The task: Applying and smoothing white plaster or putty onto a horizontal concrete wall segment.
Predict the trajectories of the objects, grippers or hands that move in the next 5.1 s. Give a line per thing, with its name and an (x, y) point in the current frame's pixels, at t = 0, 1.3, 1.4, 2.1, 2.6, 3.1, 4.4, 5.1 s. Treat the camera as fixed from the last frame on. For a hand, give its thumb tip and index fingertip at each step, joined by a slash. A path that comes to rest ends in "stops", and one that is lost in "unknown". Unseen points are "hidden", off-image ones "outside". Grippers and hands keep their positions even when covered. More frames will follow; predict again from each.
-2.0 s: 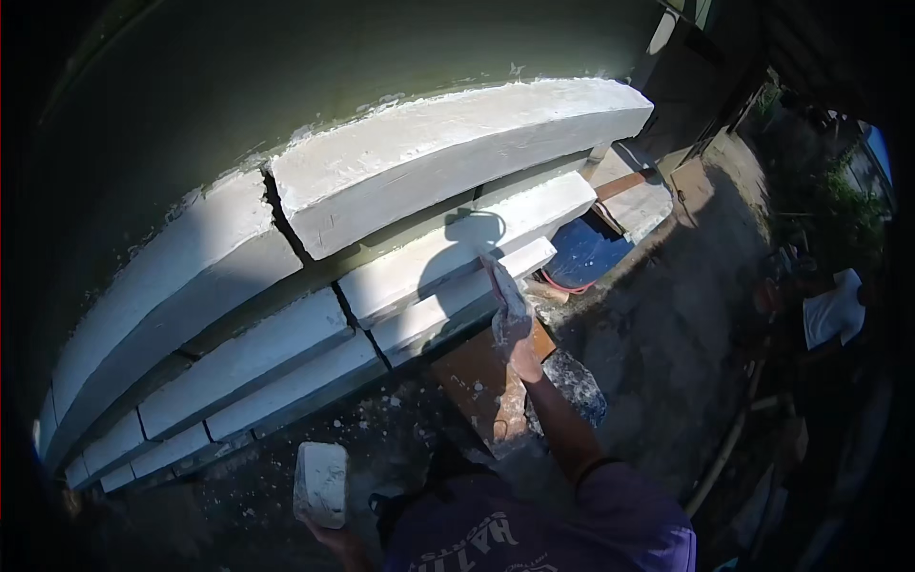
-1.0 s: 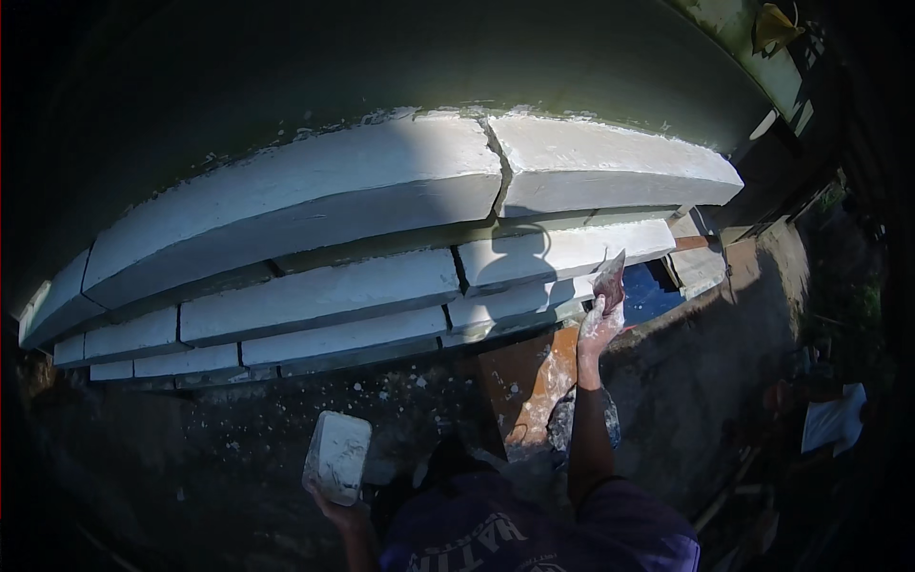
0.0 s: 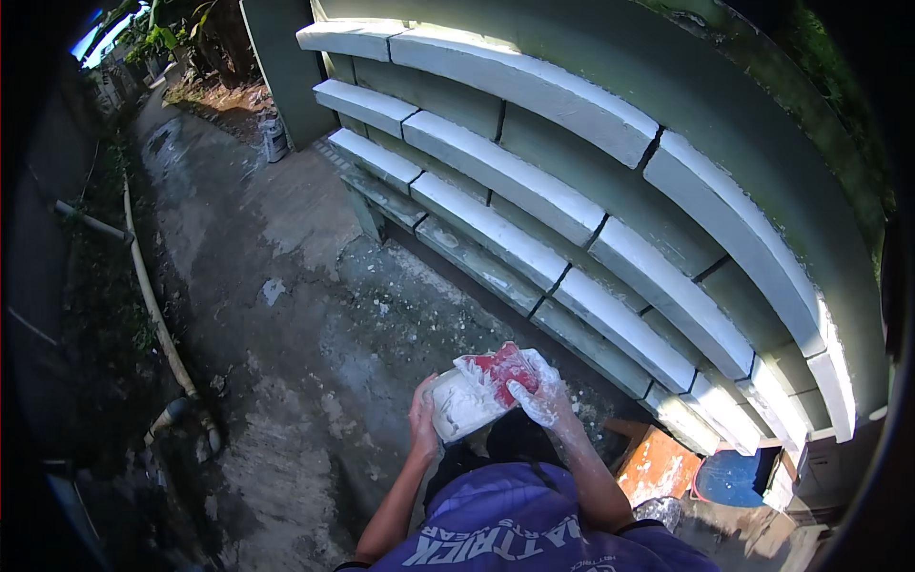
white rectangular plastic tub of putty: (469, 400) (385, 267) (384, 254) (384, 264) (386, 283) (399, 323) (574, 399) (609, 380)
red plastic putty scraper: (499, 372) (407, 224) (406, 217) (398, 237) (401, 263) (431, 297) (660, 427) (702, 437)
left hand: (428, 396)/(433, 378) (341, 262)/(353, 257) (345, 242)/(357, 240) (359, 232)/(377, 237) (363, 242)/(385, 251) (376, 278)/(398, 286) (557, 359)/(565, 364) (601, 343)/(604, 346)
right hand: (509, 384)/(512, 359) (421, 228)/(425, 215) (420, 221)/(426, 209) (405, 241)/(409, 229) (403, 267)/(414, 255) (437, 315)/(450, 306) (656, 442)/(664, 437) (691, 445)/(700, 444)

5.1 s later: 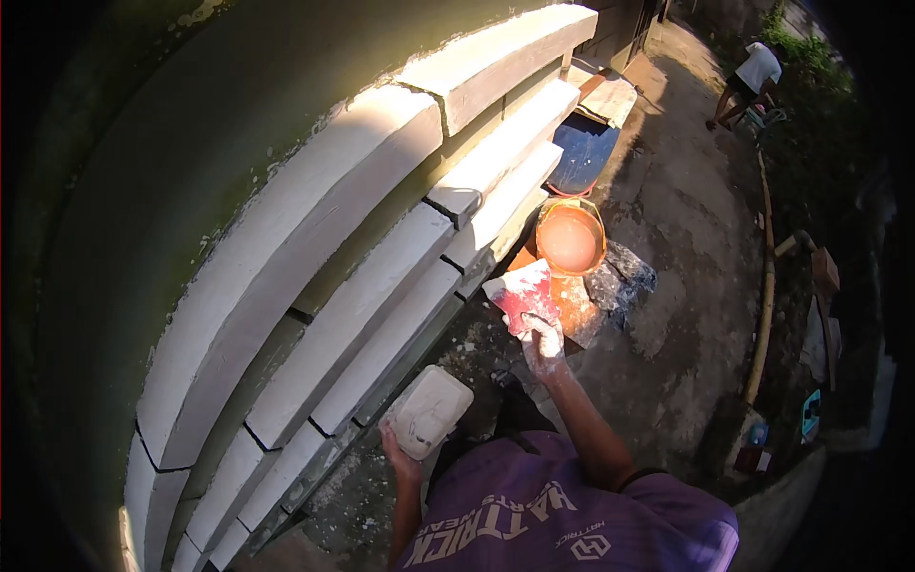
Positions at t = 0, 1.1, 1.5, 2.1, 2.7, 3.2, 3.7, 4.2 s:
red plastic putty scraper: (522, 296) (468, 235) (500, 193) (515, 183) (498, 199) (513, 189) (517, 193) (511, 219)
right hand: (528, 319)/(530, 298) (476, 255)/(476, 224) (500, 217)/(503, 187) (515, 208)/(519, 186) (502, 231)/(499, 213) (510, 213)/(512, 184) (514, 220)/(515, 199) (512, 237)/(506, 214)

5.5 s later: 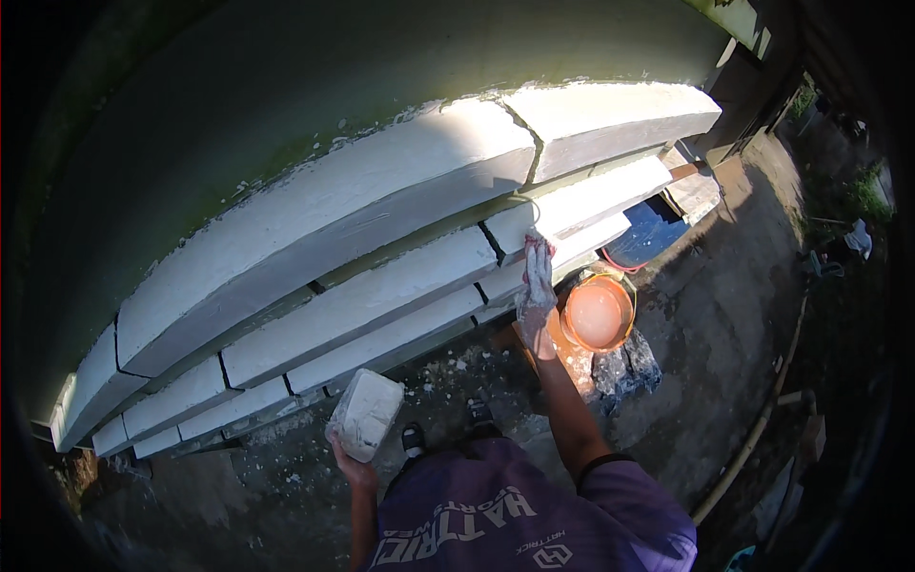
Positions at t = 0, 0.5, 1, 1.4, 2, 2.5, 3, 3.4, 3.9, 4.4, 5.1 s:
white rectangular plastic tub of putty: (366, 413) (369, 410) (379, 407) (386, 410) (398, 407) (442, 384) (466, 394) (461, 388) (436, 394) (439, 399) (433, 402)
red plastic putty scraper: (538, 257) (611, 253) (565, 285) (566, 249) (551, 252) (469, 368) (459, 381) (484, 327) (543, 261) (541, 277) (552, 266)
left hand: (334, 433)/(342, 414) (333, 434)/(342, 415) (346, 431)/(354, 414) (355, 434)/(360, 416) (363, 433)/(369, 415) (392, 401)/(400, 382) (413, 394)/(423, 380) (412, 394)/(422, 380) (391, 410)/(398, 396) (392, 420)/(398, 404) (387, 426)/(397, 407)
right hand: (545, 290)/(547, 262) (597, 270)/(609, 255) (567, 298)/(568, 284) (563, 265)/(571, 245) (540, 275)/(545, 253) (501, 362)/(483, 354) (470, 378)/(448, 360) (499, 332)/(489, 311) (547, 289)/(539, 270) (540, 303)/(537, 284) (549, 294)/(545, 275)

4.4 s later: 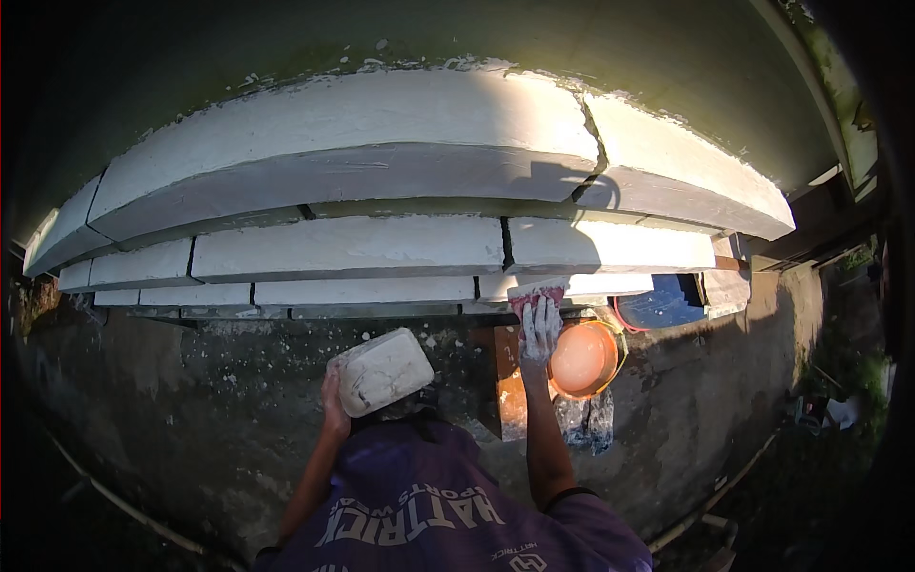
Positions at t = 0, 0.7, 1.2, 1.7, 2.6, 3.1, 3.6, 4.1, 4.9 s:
white rectangular plastic tub of putty: (383, 372) (377, 372) (368, 376) (372, 374) (369, 375) (368, 376) (368, 380) (363, 381) (366, 387)
red plastic putty scraper: (538, 297) (553, 292) (542, 302) (536, 282) (566, 266) (607, 269) (633, 263) (627, 262) (488, 318)
left hand: (329, 372)/(343, 358) (321, 376)/(340, 361) (319, 381)/(335, 367) (319, 379)/(342, 364) (323, 383)/(341, 367) (319, 384)/(337, 367) (321, 387)/(337, 370) (317, 391)/(335, 373) (319, 395)/(337, 378)
right hand: (525, 324)/(530, 303) (537, 319)/(542, 298) (539, 329)/(541, 308) (544, 315)/(540, 281) (565, 303)/(559, 272) (601, 300)/(602, 269) (626, 288)/(629, 262) (612, 289)/(616, 262) (491, 336)/(498, 318)

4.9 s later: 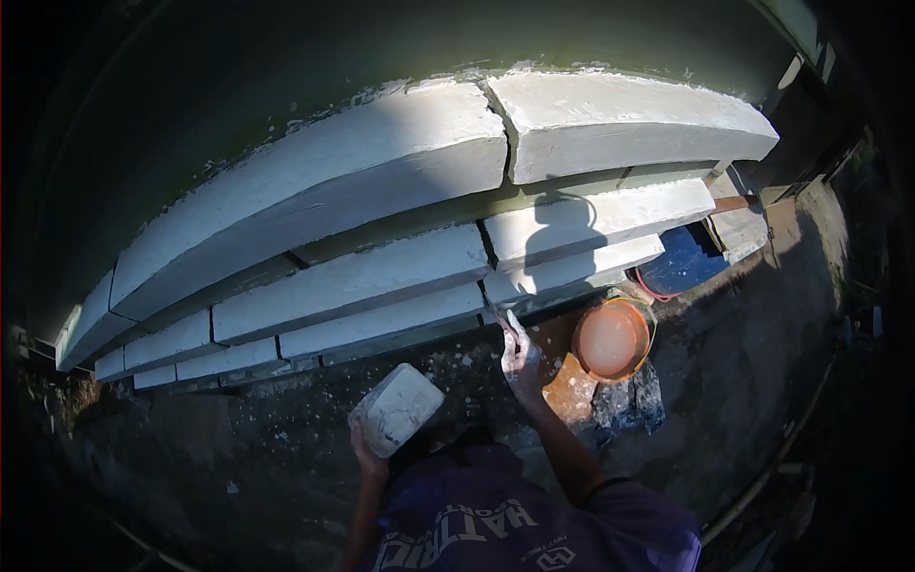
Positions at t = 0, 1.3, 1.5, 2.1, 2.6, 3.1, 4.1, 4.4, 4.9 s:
white rectangular plastic tub of putty: (397, 409) (396, 398) (387, 395) (368, 389) (383, 399) (392, 400) (394, 397) stops
red plastic putty scraper: (500, 319) (419, 357) (477, 333) (551, 312) (523, 288) (543, 274) (547, 274) (542, 283) (571, 265)
left hand: (353, 423)/(369, 405) (352, 384)/(369, 373) (341, 385)/(358, 375) (320, 388)/(337, 377) (335, 405)/(351, 390) (344, 406)/(361, 392) (353, 405)/(370, 391) (352, 408)/(368, 393) (356, 407)/(377, 393)
right hand: (508, 336)/(510, 317) (432, 353)/(424, 325) (483, 346)/(490, 325) (543, 321)/(548, 304) (522, 310)/(524, 286) (526, 297)/(529, 271) (536, 301)/(539, 278) (538, 305)/(539, 284) (557, 297)/(560, 270)

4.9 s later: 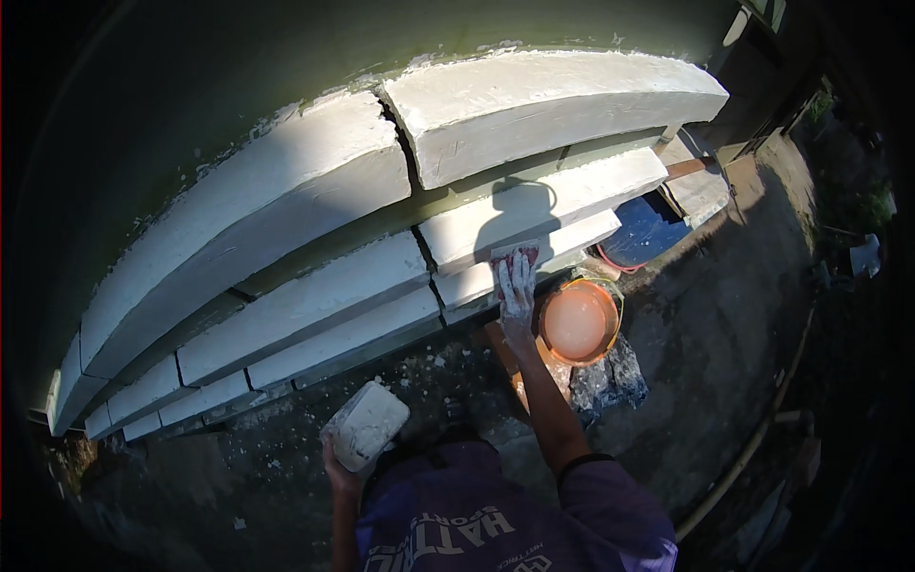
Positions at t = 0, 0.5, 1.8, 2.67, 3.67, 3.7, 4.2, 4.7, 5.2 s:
white rectangular plastic tub of putty: (366, 425) (367, 423) (370, 415) (391, 416) (354, 425) (355, 427) (368, 430) (414, 405) (462, 374)
red plastic putty scraper: (513, 259) (545, 238) (528, 253) (378, 403) (368, 399) (370, 401) (404, 431) (443, 385) (503, 322)
left hand: (325, 436)/(343, 419) (326, 436)/(343, 420) (329, 429)/(344, 413) (341, 415)/(352, 398) (314, 402)/(333, 393) (317, 401)/(335, 393) (330, 400)/(353, 394) (375, 380)/(392, 369) (414, 355)/(426, 341)
right hand: (505, 293)/(502, 266) (538, 272)/(540, 243) (524, 291)/(516, 260) (390, 410)/(372, 386) (381, 405)/(389, 392) (384, 408)/(392, 395) (414, 442)/(424, 434) (456, 400)/(468, 385) (519, 334)/(527, 314)

